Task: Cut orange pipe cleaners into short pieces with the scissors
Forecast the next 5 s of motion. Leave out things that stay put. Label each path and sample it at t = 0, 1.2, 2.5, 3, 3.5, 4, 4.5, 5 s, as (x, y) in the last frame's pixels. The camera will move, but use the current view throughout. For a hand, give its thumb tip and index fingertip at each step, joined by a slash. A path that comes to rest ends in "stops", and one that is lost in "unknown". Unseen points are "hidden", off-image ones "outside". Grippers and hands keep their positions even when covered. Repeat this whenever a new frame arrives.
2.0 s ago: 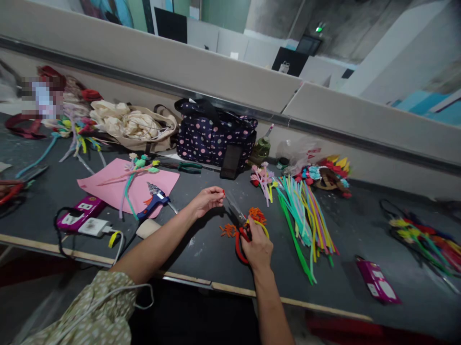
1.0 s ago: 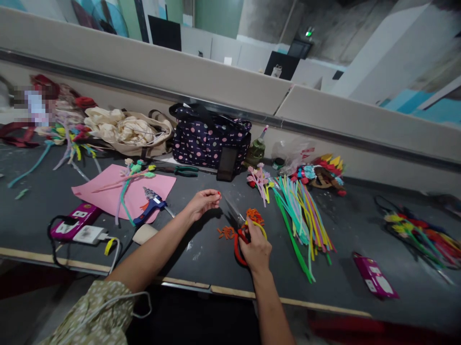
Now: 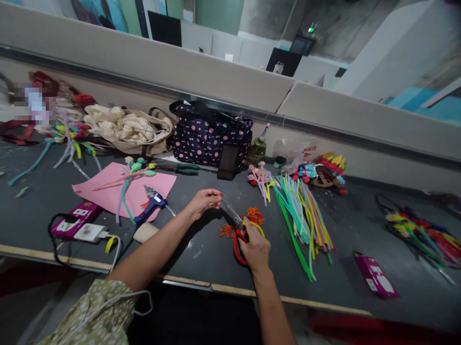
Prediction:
red and yellow handled scissors: (241, 226) (240, 227) (246, 222) (247, 222) (246, 222) (249, 219) (259, 222) (257, 219)
short orange pipe cleaner piece: (220, 196) (220, 197) (214, 192) (219, 194) (218, 187) (209, 191) stops
left hand: (223, 199)/(221, 196) (222, 200)/(220, 198) (214, 193)/(211, 192) (220, 194)/(217, 192) (215, 188)/(213, 188) (228, 212)/(228, 211) (237, 220)/(238, 220) (245, 222)/(244, 225)
right hand: (244, 232)/(245, 217) (245, 233)/(243, 220) (250, 229)/(255, 216) (250, 229)/(254, 216) (249, 230)/(252, 217) (251, 228)/(257, 216) (257, 228)/(265, 216) (256, 227)/(264, 216)

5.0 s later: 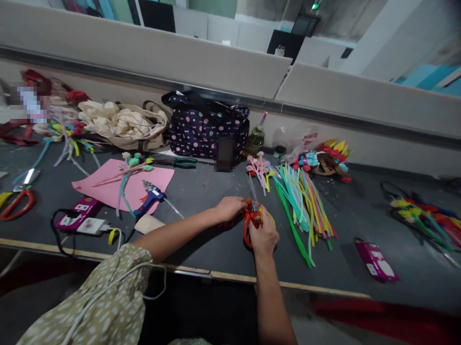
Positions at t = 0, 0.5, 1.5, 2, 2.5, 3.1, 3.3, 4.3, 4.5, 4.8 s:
red and yellow handled scissors: (255, 209) (250, 209) (243, 212) (244, 213) (243, 214) (243, 215) (243, 215) (241, 214) (237, 213) (237, 214)
short orange pipe cleaner piece: (246, 204) (228, 192) (224, 182) (224, 182) (224, 182) (224, 183) (225, 183) (215, 178) stops
left hand: (243, 212)/(243, 215) (229, 188)/(229, 186) (223, 183)/(224, 179) (224, 184)/(223, 180) (225, 184)/(224, 181) (225, 185)/(225, 182) (225, 185)/(224, 182) (217, 178)/(215, 176) (217, 178)/(215, 176) (217, 183)/(216, 180)
right hand: (254, 217)/(262, 206) (250, 218)/(257, 206) (246, 221)/(248, 207) (246, 221)/(249, 207) (245, 221)/(247, 208) stops

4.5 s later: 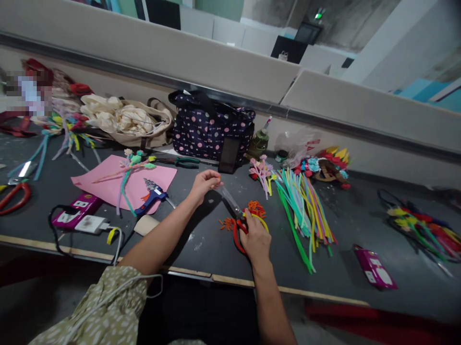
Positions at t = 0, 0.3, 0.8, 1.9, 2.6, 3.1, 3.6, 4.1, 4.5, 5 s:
short orange pipe cleaner piece: (220, 180) (220, 181) (213, 190) (225, 182) stops
left hand: (221, 180)/(219, 177) (220, 184)/(220, 181) (216, 189)/(215, 186) (223, 185)/(223, 180) stops

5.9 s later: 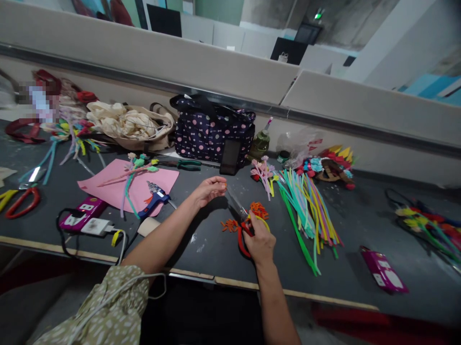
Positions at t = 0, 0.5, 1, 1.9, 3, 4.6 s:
red and yellow handled scissors: (246, 218) (246, 218) (246, 218) (246, 220) (248, 218) (243, 208)
short orange pipe cleaner piece: (225, 183) (226, 184) (226, 184) (226, 186) (225, 185) (210, 186)
left hand: (226, 188)/(225, 182) (227, 190)/(226, 183) (227, 190)/(227, 183) (227, 190)/(227, 184) (224, 189)/(224, 183) (204, 178)/(203, 173)
right hand: (248, 226)/(250, 212) (247, 227)/(249, 213) (248, 227)/(249, 213) (248, 227)/(248, 213) (249, 225)/(251, 212) (248, 217)/(248, 203)

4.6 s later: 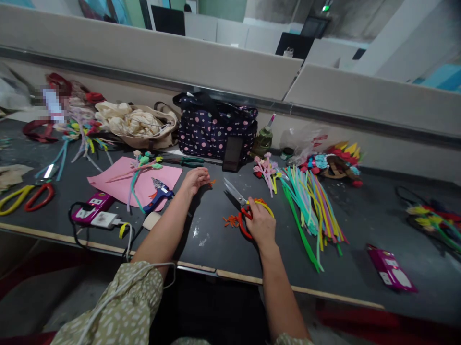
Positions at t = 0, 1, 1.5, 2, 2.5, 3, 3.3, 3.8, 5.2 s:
red and yellow handled scissors: (245, 204) (249, 205) (249, 204) (251, 203) (254, 202) (257, 201) (270, 201) (273, 201) (264, 200)
short orange pipe cleaner piece: (212, 182) (213, 181) (213, 183) (213, 183) (213, 183) (213, 183) (213, 183) (216, 185) (236, 185)
left hand: (207, 174)/(206, 170) (208, 176)/(207, 171) (209, 174)/(208, 170) (220, 182)/(224, 168) (225, 191)/(232, 177) (231, 213)/(240, 208) (238, 201)/(241, 198) (216, 182)/(217, 180) (238, 185)/(236, 186)
right hand: (249, 212)/(250, 199) (253, 211)/(255, 197) (252, 211)/(254, 198) (253, 210)/(257, 197) (255, 209)/(259, 197) (258, 209)/(263, 197) (266, 207)/(273, 196) (269, 206)/(276, 196) (262, 207)/(267, 195)

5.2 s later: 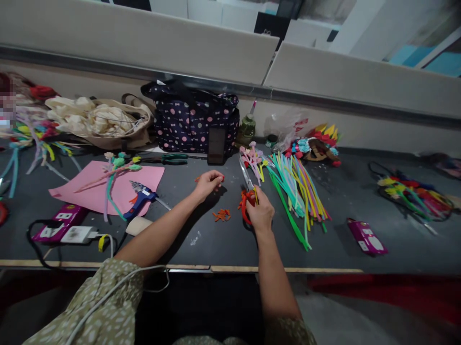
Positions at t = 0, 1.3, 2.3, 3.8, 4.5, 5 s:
red and yellow handled scissors: (251, 191) (235, 199) stops
short orange pipe cleaner piece: (221, 179) (212, 172) stops
left hand: (225, 178)/(223, 180) (214, 172)/(213, 170) stops
right hand: (250, 198)/(254, 186) (238, 204)/(237, 190) (238, 204)/(238, 190) (236, 204)/(237, 191) (238, 205)/(237, 192) (238, 205)/(240, 188)

